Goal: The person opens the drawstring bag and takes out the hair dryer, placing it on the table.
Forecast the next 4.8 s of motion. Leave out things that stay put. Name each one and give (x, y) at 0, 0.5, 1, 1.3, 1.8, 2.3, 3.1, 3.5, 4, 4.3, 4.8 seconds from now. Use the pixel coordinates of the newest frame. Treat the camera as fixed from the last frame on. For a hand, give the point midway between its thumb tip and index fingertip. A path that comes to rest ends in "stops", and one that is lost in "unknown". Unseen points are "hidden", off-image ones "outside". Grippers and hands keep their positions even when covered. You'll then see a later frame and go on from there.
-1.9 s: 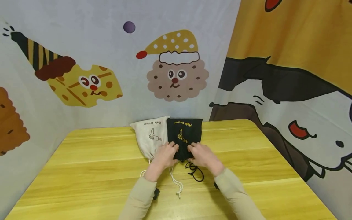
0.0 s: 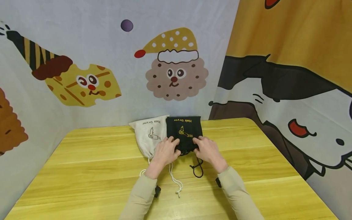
left hand: (179, 146) (176, 148) (177, 146) (175, 148) (172, 148) (172, 148) (175, 148) stops
right hand: (196, 147) (199, 147) (200, 145) (202, 146) (207, 146) (213, 147) (191, 157) (184, 154) (182, 153) (183, 153) (185, 154)

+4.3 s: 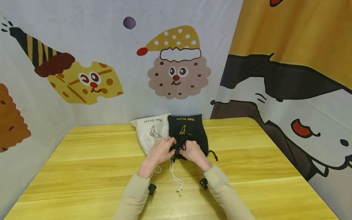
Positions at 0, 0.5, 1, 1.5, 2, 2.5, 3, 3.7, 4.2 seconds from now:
black drawstring bag: (188, 132) (188, 132) (188, 133) (189, 134) (191, 136) (194, 140) (195, 140) (198, 144) (197, 144)
pink hair dryer: (183, 147) (185, 147) (189, 148) (193, 150) (202, 153) (210, 150) (211, 150) (220, 150) (220, 150)
left hand: (175, 148) (176, 148) (176, 149) (178, 150) (187, 155) (178, 136) (174, 134) (177, 141) (175, 143)
right hand: (184, 151) (186, 152) (190, 154) (195, 156) (204, 157) (210, 153) (211, 152) (217, 152) (219, 153)

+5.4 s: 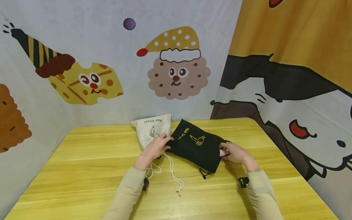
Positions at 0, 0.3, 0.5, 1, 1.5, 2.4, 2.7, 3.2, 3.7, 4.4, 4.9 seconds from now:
pink hair dryer: (223, 153) (224, 154) (224, 154) (224, 154) (223, 153) (222, 154) (223, 155) (224, 156) (224, 158) stops
left hand: (173, 144) (173, 144) (173, 144) (184, 144) (188, 147) (189, 150) stops
right hand: (224, 154) (226, 155) (226, 155) (225, 158) (227, 155) (229, 156) (231, 156) (234, 157) (236, 158) (241, 160) (245, 161)

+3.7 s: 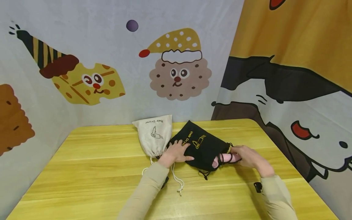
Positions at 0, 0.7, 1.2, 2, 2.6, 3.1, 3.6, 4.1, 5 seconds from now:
black drawstring bag: (199, 145) (198, 145) (199, 144) (201, 144) (200, 143) (200, 142) (201, 143) (203, 145) (207, 144)
pink hair dryer: (224, 158) (224, 160) (225, 160) (234, 161) (240, 162) (247, 160) (252, 153) (251, 134) (246, 132)
left hand: (193, 151) (193, 150) (192, 151) (196, 151) (195, 148) (195, 147) (195, 151) (197, 160) (200, 156)
right hand: (237, 159) (242, 160) (246, 162) (259, 165) (268, 167) (277, 167) (279, 162) (270, 155) (254, 156)

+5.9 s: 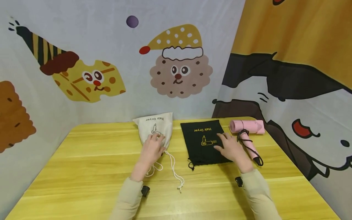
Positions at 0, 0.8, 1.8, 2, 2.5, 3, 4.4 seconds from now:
left hand: (166, 143) (159, 152) (151, 154) (152, 154) (150, 153) (150, 153) (147, 155)
right hand: (218, 140) (213, 152) (164, 151) (163, 149) (163, 150) (162, 151) (168, 152)

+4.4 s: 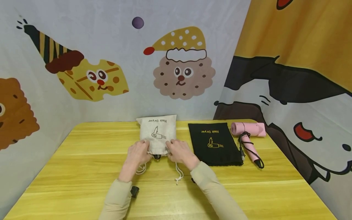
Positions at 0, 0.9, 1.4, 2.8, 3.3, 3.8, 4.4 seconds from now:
left hand: (149, 155) (147, 153) (144, 153) (143, 156) (148, 153) (154, 152) (152, 147)
right hand: (169, 153) (170, 150) (174, 150) (167, 154) (167, 141) (165, 135) (162, 147)

